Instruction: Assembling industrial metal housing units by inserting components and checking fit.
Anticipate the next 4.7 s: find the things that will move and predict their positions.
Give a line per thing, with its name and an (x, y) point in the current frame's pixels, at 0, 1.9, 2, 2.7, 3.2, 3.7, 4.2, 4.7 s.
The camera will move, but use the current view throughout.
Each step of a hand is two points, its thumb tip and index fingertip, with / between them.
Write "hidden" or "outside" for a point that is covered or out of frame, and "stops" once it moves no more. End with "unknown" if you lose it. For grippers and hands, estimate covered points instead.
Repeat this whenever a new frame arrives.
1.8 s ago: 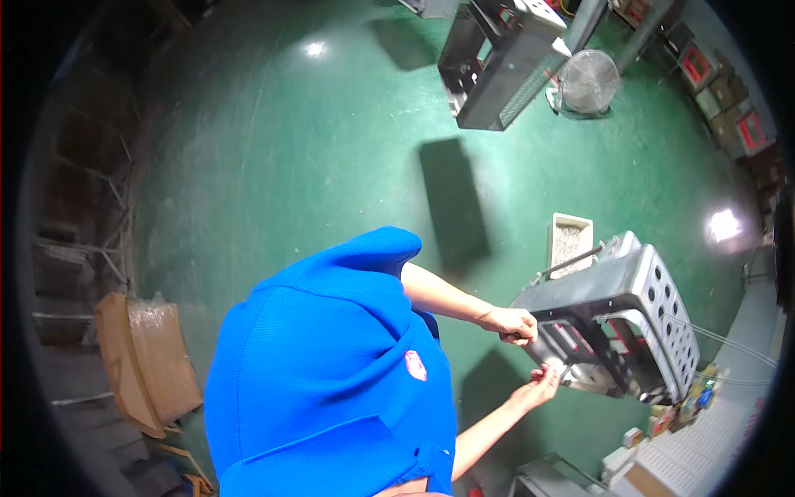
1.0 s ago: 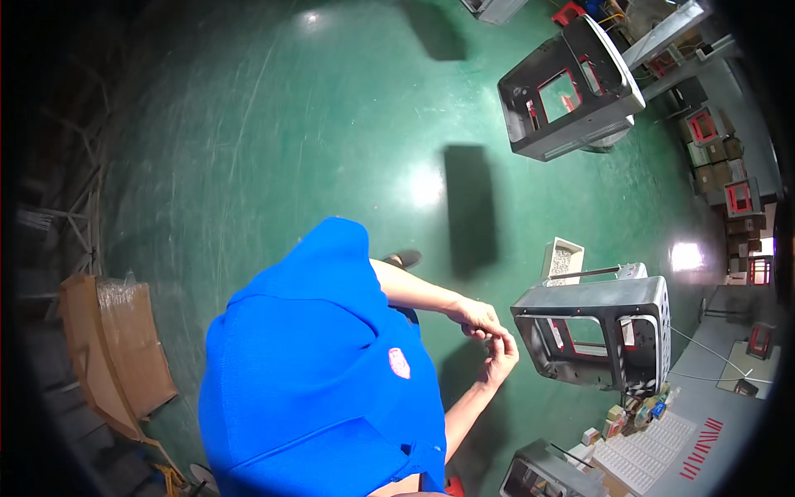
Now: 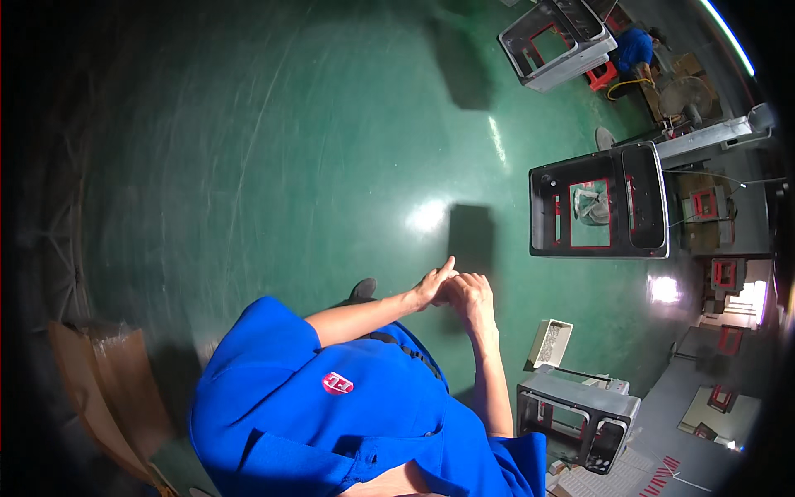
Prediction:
gray vented metal housing with red-edged windows: (556, 42) (556, 42) (556, 42) (556, 42) (609, 206) (626, 210) (635, 218) (627, 215)
handful of small masking plugs: (441, 294) (486, 434) (487, 436) (537, 298) hidden hidden hidden hidden
small white masking plug: hidden (500, 432) (501, 433) (542, 333) (569, 234) (582, 238) (600, 248) (601, 252)
left hand: (451, 258)/(461, 286) (501, 429)/(489, 432) (502, 432)/(490, 436) (547, 290)/(543, 295) (582, 216)/(579, 220) (591, 230)/(592, 231) (609, 239)/(609, 242) (606, 242)/(606, 245)
right hand: (451, 291)/(451, 285) (499, 432)/(500, 432) (499, 435)/(500, 435) (544, 335)/(544, 333) (573, 238)/(571, 238) (585, 243)/(583, 244) (602, 249)/(602, 251) (601, 254)/(600, 256)

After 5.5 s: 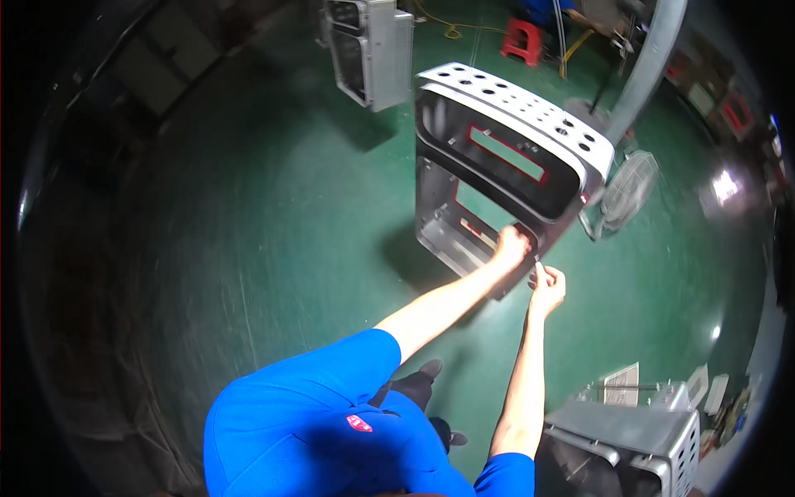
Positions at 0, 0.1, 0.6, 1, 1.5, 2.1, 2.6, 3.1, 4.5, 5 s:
gray vented metal housing with red-edged windows: (621, 447) (621, 447) (621, 447) (621, 447) (666, 444) (654, 435) (651, 418) hidden hidden hidden
gray vented metal housing with red-edged windows: (503, 174) (486, 180) (666, 408) stops
handful of small masking plugs: hidden hidden (524, 436) (574, 495) (624, 489) (626, 488) (628, 489) (566, 480) (645, 491) outside
small white masking plug: hidden hidden (544, 435) (583, 496) (630, 491) (588, 462) (594, 456) hidden hidden hidden
left hand: (523, 240)/(525, 246) (509, 264)/(511, 270) (542, 436)/(532, 439) (585, 495)/(575, 496) (638, 489)/(641, 478) (639, 488)/(646, 475) (640, 490)/(647, 475) (578, 476)/(573, 475) (649, 492)/(645, 494) outside
right hand: (536, 264)/(539, 267) (532, 299)/(534, 299) (542, 444)/(541, 441) outside (627, 494)/(628, 493) (588, 465)/(583, 464) (595, 458)/(590, 457) (575, 472)/(576, 470) outside outside

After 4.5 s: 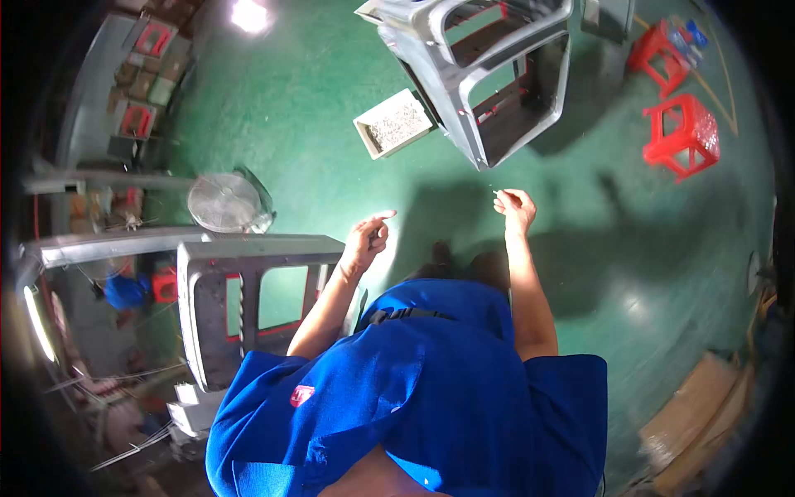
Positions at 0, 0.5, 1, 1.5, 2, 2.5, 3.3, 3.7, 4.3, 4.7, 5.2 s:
silver metal housing with rear crossbar: (606, 17) (606, 17) (606, 17) (606, 17) (606, 17) (606, 17) (606, 17) (606, 17) (606, 17) (606, 17) outside
gray vented metal housing with red-edged windows: (482, 72) (482, 72) (482, 72) (482, 72) (467, 53) (454, 52) stops
handful of small masking plugs: (373, 236) (402, 137) (407, 161) (454, 106) (449, 79) (469, 89) (548, 80) (600, 47) (621, 31) (601, 11) (583, 2)
small white masking plug: (496, 191) (502, 200) (518, 195) (530, 192) (550, 192) (589, 202) (610, 108) (628, 76) (615, 8) outside outside
left hand: (378, 221)/(388, 218) (411, 115)/(410, 105) (413, 139)/(413, 137) (455, 82)/(461, 80) (449, 60)/(459, 59) (458, 70)/(461, 65) (539, 66)/(547, 65) (596, 35)/(601, 37) (614, 19)/(619, 23) (595, 1)/(598, 2) outside
right hand: (500, 193)/(504, 191) (518, 195)/(517, 197) (531, 191)/(532, 189) (543, 187)/(542, 185) (560, 185)/(560, 184) (595, 197)/(594, 195) (616, 107)/(616, 103) (634, 72)/(634, 70) (626, 5)/(627, 2) outside outside

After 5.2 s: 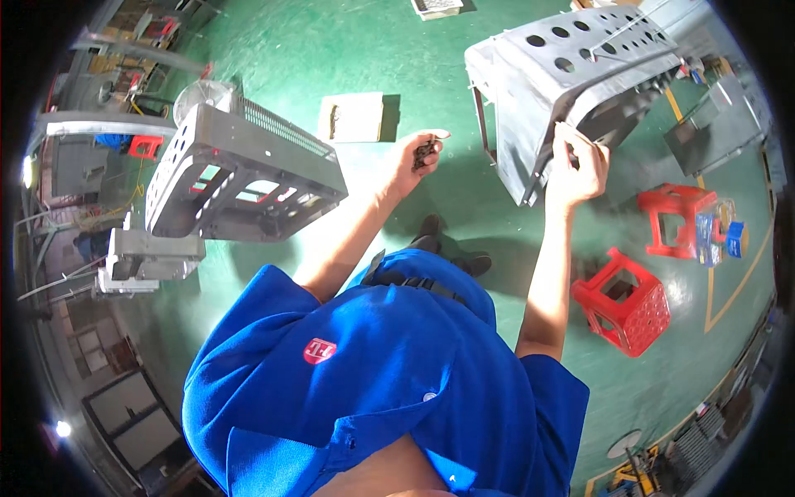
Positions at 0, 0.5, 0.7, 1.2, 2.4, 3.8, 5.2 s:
silver metal housing with rear crossbar: (569, 97) (543, 83) (542, 89) (547, 96) (542, 94) (650, 95) (650, 95)
gray vented metal housing with red-edged windows: (242, 174) (242, 174) (242, 174) (242, 174) (242, 174) (242, 174) (411, 98)
handful of small masking plugs: (425, 154) (410, 128) (423, 94) hidden hidden (511, 219) hidden
small white masking plug: (558, 124) (516, 89) (516, 89) (516, 89) (516, 89) hidden hidden
left hand: (430, 139)/(442, 136) (419, 107)/(423, 108) (432, 77)/(436, 76) (464, 49)/(464, 51) (424, 51)/(434, 60) (517, 203)/(517, 219) (428, 151)/(429, 156)
right hand: (561, 133)/(563, 131) (530, 107)/(548, 102) (515, 107)/(530, 98) (521, 101)/(530, 103) (505, 84)/(520, 87) (526, 172)/(526, 172) (485, 134)/(486, 131)

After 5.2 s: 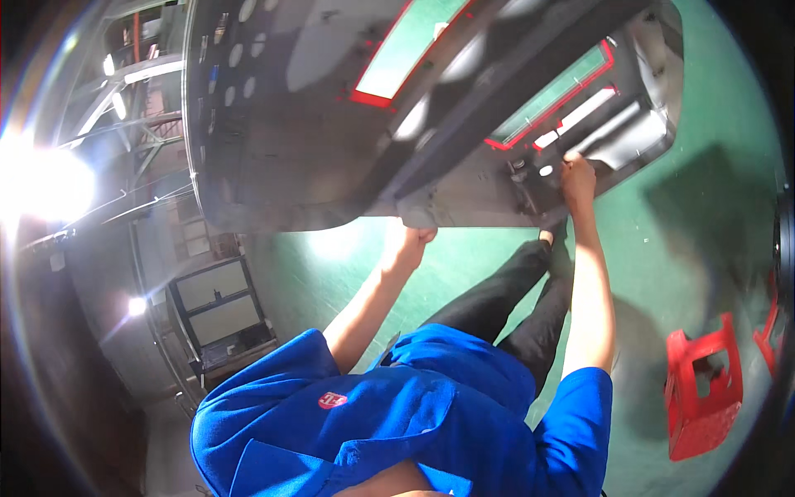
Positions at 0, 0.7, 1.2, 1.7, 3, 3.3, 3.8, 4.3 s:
gray vented metal housing with red-edged windows: (429, 109) (435, 89) (442, 55) (461, 49) (453, 55) (453, 55) (453, 55) (445, 72)
handful of small masking plugs: hidden hidden (475, 287) (472, 178) (600, 268) (628, 249) (627, 233) (543, 258)
small white masking plug: hidden hidden hidden hidden (627, 240) (650, 214) (717, 94) (649, 52)
left hand: (421, 207)/(418, 216) (427, 201)/(424, 217) (486, 261)/(501, 253) (461, 129)/(470, 81) (619, 228)/(639, 208) (650, 199)/(665, 192) (627, 174)/(638, 151) (530, 206)/(544, 176)
right hand: (563, 163)/(567, 157) (587, 245)/(588, 247) (634, 242)/(635, 239) (651, 121)/(653, 119) (626, 255)/(622, 229) (647, 220)/(644, 205) (722, 88)/(711, 85) (653, 57)/(655, 47)

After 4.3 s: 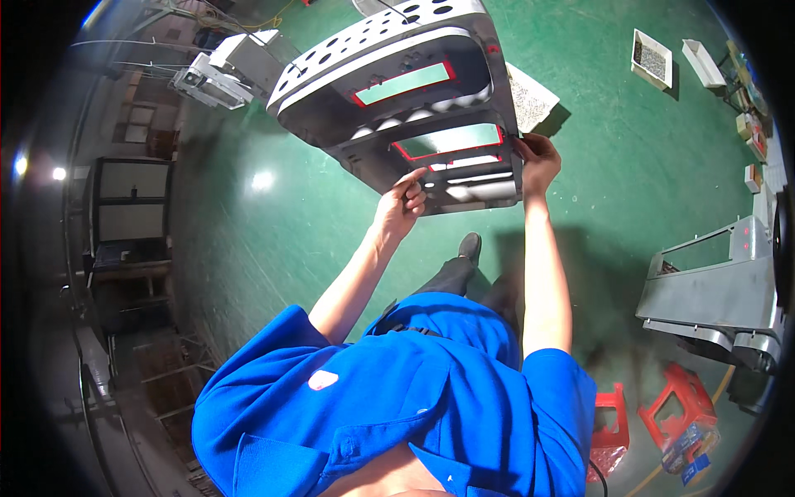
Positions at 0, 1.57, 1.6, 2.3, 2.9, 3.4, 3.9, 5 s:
gray vented metal housing with red-edged windows: (410, 109) (714, 301) (714, 301) (714, 301) (719, 284) (715, 278) (728, 264) (728, 264)
handful of small masking plugs: (410, 201) (596, 319) (603, 321) (661, 280) (669, 295) (665, 302) hidden (723, 375)
small white masking plug: hidden (611, 323) (618, 328) (704, 341) (720, 318) (719, 310) hidden hidden
left hand: (411, 178)/(424, 170) (617, 308)/(597, 322) (622, 311)/(605, 324) (677, 282)/(673, 277) (680, 291)/(675, 298) (675, 291)/(671, 298) (681, 367)/(681, 363) (733, 357)/(732, 364)
right hand: (518, 141)/(523, 136) (608, 328)/(608, 325) (616, 334)/(616, 330) (699, 344)/(700, 347) (717, 316)/(720, 325) (713, 309)/(718, 317) (689, 380)/(698, 376) (748, 378)/(746, 379)

